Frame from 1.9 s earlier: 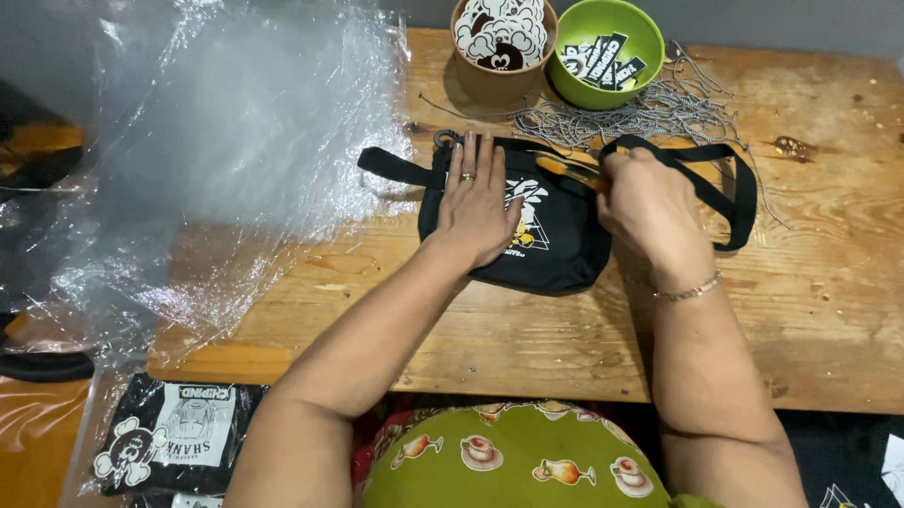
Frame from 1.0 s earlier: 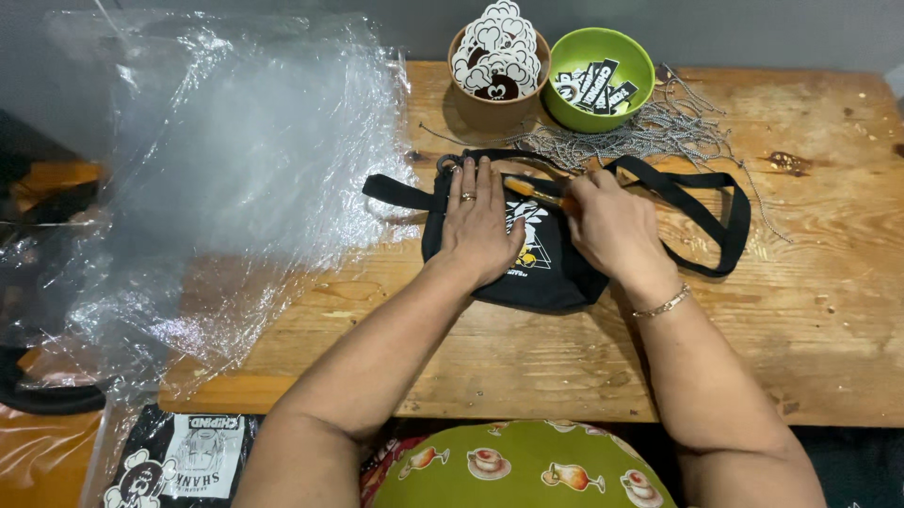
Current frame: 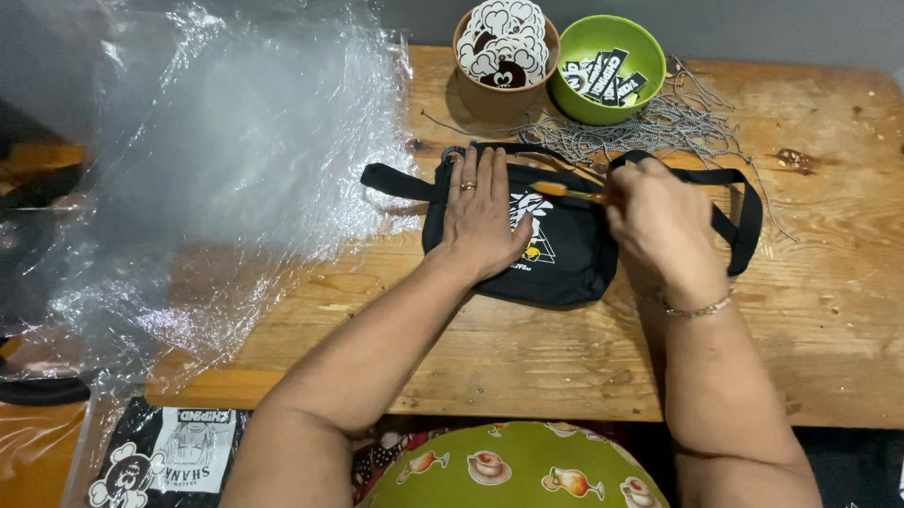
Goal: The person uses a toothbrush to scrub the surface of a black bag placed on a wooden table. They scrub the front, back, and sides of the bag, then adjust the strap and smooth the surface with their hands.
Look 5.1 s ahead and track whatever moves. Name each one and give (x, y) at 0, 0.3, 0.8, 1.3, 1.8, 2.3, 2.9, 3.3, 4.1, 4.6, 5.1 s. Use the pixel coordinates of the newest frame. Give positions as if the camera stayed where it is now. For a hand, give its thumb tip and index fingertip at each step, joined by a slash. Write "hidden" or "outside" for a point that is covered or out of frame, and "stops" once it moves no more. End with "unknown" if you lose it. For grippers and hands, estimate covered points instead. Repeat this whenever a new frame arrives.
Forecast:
black bag with strap: (521, 231) (521, 232) (521, 231) (520, 234) (520, 237) (519, 240) (524, 240) (524, 240) (520, 251) stops
orange toothbrush: (590, 196) (571, 214) (568, 200) (602, 192) (595, 186) (585, 177) (587, 177) (581, 178) (588, 179) (592, 162) (577, 164)
left hand: (533, 220)/(503, 156) (534, 216)/(502, 152) (517, 212)/(501, 154) (533, 220)/(510, 169) (531, 225)/(509, 164) (523, 217)/(508, 177) (522, 214)/(511, 195) (521, 214)/(509, 190) (512, 213)/(505, 197) (511, 214)/(506, 199) (517, 219)/(506, 190)
right hand: (609, 209)/(607, 200) (589, 220)/(593, 213) (580, 206)/(586, 205) (617, 204)/(616, 195) (607, 202)/(611, 189) (589, 189)/(580, 175) (586, 190)/(586, 178) (583, 188)/(581, 176) (580, 188)/(576, 177) (586, 167)/(574, 143) (568, 166)/(559, 128)

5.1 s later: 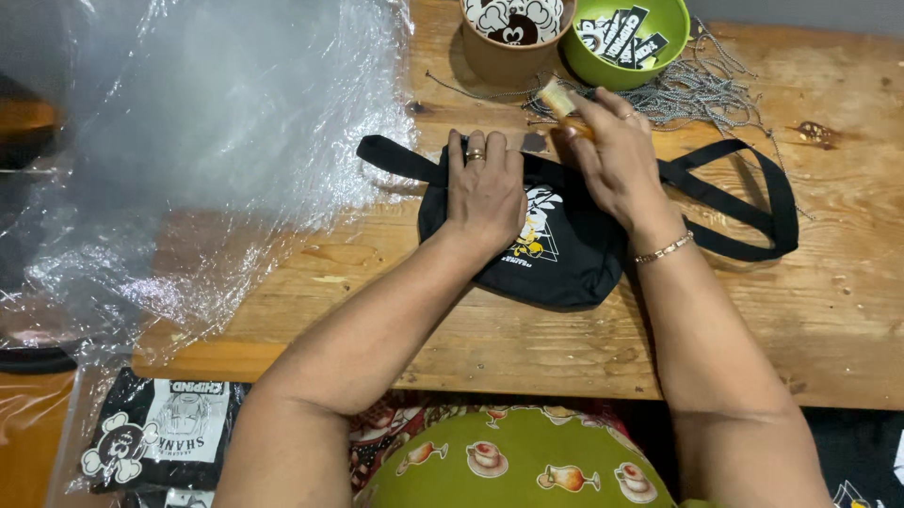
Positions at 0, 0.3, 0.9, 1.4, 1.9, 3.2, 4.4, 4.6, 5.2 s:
orange toothbrush: (588, 133) (589, 141) (628, 151) (597, 178) (551, 172) (629, 144) (617, 137) (592, 141) (596, 129)
left hand: (520, 191)/(510, 160) (510, 187)/(506, 164) (509, 165)/(502, 154) (487, 156)/(498, 127) (497, 171)/(502, 144) (494, 169)/(498, 132) (498, 186)/(492, 169) (499, 186)/(491, 170) (496, 172)/(485, 157)
right hand: (578, 134)/(569, 92) (574, 152)/(576, 145) (631, 153)/(630, 143) (606, 193)/(612, 175) (556, 178)/(552, 172) (617, 158)/(627, 143) (609, 152)/(601, 132) (584, 154)/(575, 138) (556, 206)/(565, 183)

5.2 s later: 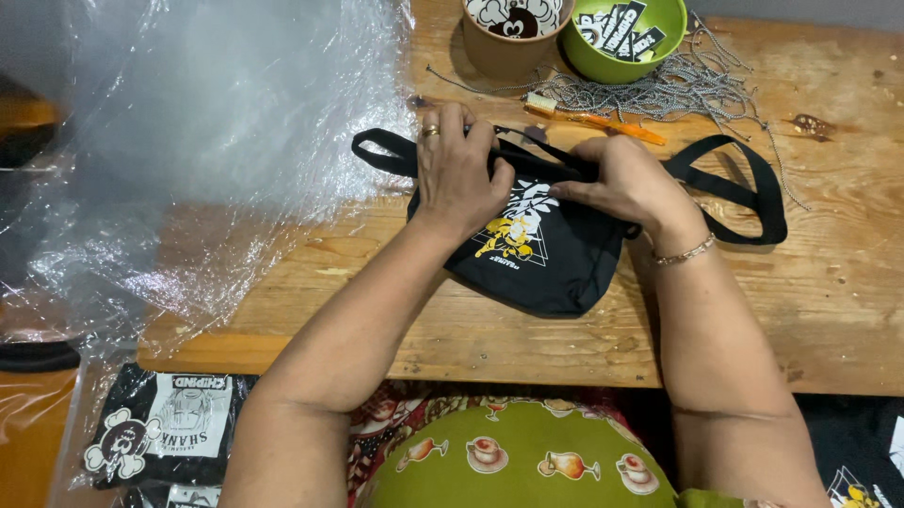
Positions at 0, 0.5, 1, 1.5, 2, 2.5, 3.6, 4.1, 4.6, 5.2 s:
black bag with strap: (520, 227) (575, 157) (541, 183) (537, 187) (537, 189) (537, 188) (532, 185) stops
orange toothbrush: (595, 120) (595, 120) (595, 120) (595, 120) (592, 124) (575, 123) (567, 149) (532, 159) (602, 153) (619, 154)
left hand: (497, 164)/(486, 149) (473, 120)/(456, 80) (469, 108)/(444, 141) (536, 213)/(502, 148) (546, 227)/(496, 152) (545, 226)/(489, 143) (542, 227)/(480, 142) (538, 223)/(480, 143) (537, 224)/(487, 143) (536, 224)/(479, 144)
right hand: (557, 197)/(565, 175) (650, 152)/(666, 145) (569, 264)/(568, 230) (584, 198)/(581, 194) (588, 137)/(592, 115) (577, 129)/(575, 122) (572, 151)/(576, 150) (535, 160)/(536, 159) (604, 155)/(608, 148) (624, 161)/(628, 157)

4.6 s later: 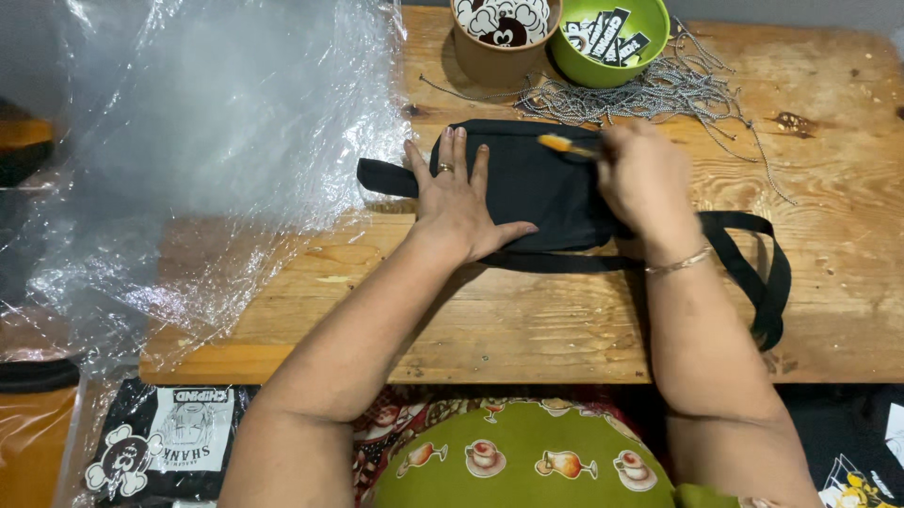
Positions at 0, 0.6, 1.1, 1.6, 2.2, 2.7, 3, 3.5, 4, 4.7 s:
orange toothbrush: (595, 155) (611, 156) (641, 156) (600, 152) (525, 162) (622, 140) (574, 159) (551, 181) (558, 220) (549, 220)
left hand: (533, 227)/(482, 149) (533, 227)/(474, 151) (535, 228)/(473, 153) (534, 228)/(476, 151) (529, 230)/(474, 152) (535, 226)/(475, 151) (534, 226)/(474, 152) (541, 227)/(474, 144) (531, 189)/(475, 149) (529, 189)/(475, 149)
right hand: (596, 158)/(600, 150) (615, 162)/(620, 159) (655, 160)/(651, 161) (607, 153)/(607, 148) (529, 168)/(524, 161) (621, 148)/(625, 140) (585, 166)/(578, 159) (558, 183)/(569, 185) (561, 222)/(552, 217) (548, 223)/(540, 218)

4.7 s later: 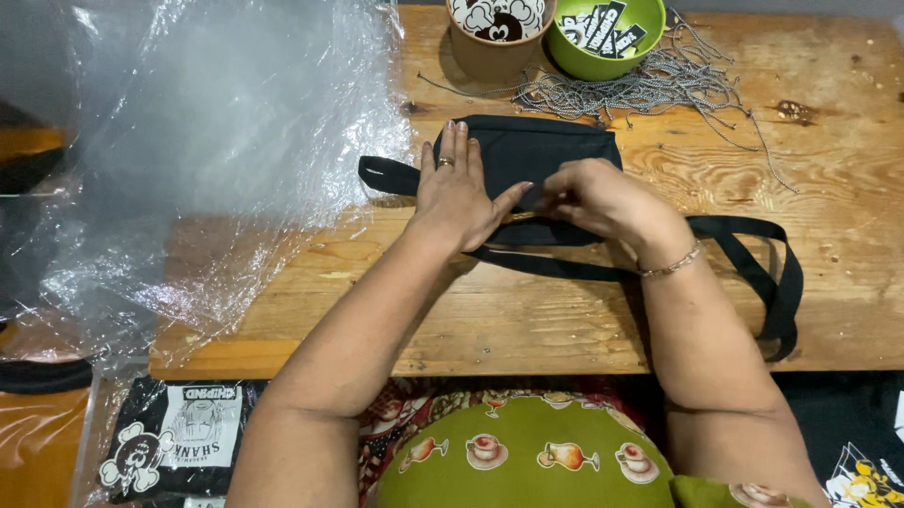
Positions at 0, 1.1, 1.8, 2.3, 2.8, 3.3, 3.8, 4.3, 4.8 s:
orange toothbrush: (548, 212) (531, 177) (614, 209) (623, 165) (652, 129) (651, 135) (584, 144) (526, 175) (559, 214)
left hand: (528, 182)/(474, 145) (525, 161)/(472, 120) (512, 189)/(483, 135) (511, 191)/(485, 136) (510, 190)/(483, 137) (512, 194)/(481, 141) (509, 199)/(475, 120) (503, 201)/(469, 111) (510, 165)/(473, 115)
right hand: (548, 216)/(541, 211) (521, 185)/(515, 187) (629, 210)/(616, 208) (630, 172)/(627, 171) (660, 138)/(660, 134) (654, 144)/(652, 131) (600, 155)/(590, 147) (527, 179)/(516, 171) (570, 216)/(563, 214)

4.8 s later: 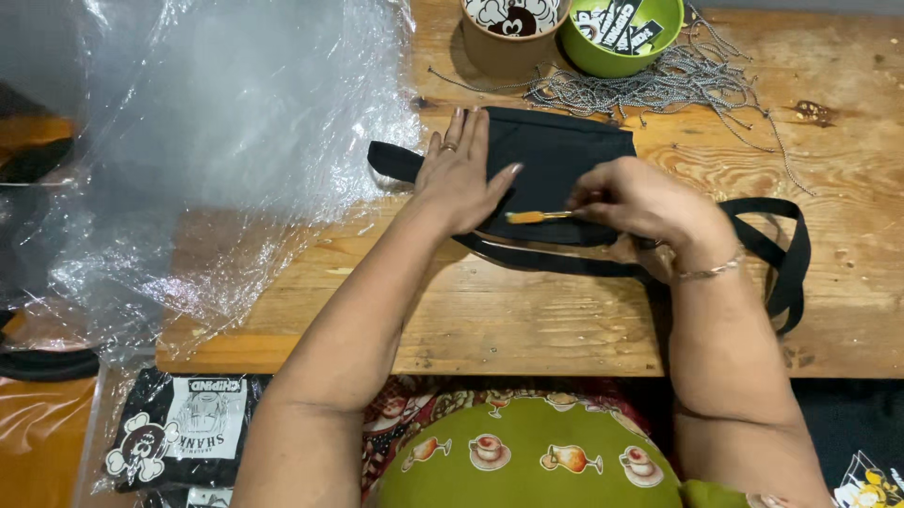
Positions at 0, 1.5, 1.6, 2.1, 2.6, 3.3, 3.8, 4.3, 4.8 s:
orange toothbrush: (569, 213) (563, 163) (619, 139) (601, 158) (537, 148) (548, 153) (568, 161) (614, 148) (657, 151)
left hand: (521, 162)/(485, 111) (510, 184)/(477, 127) (509, 184)/(478, 128) (510, 185)/(478, 129) (540, 217)/(500, 151) (556, 208)/(506, 129) (558, 215)/(507, 139) (555, 219)/(503, 127) (555, 221)/(506, 125)
right hand: (580, 215)/(574, 213) (575, 170)/(567, 163) (631, 152)/(625, 144) (617, 175)/(604, 157) (547, 156)/(536, 148) (557, 162)/(546, 150) (575, 170)/(568, 158) (624, 159)/(618, 148) (675, 164)/(664, 158)

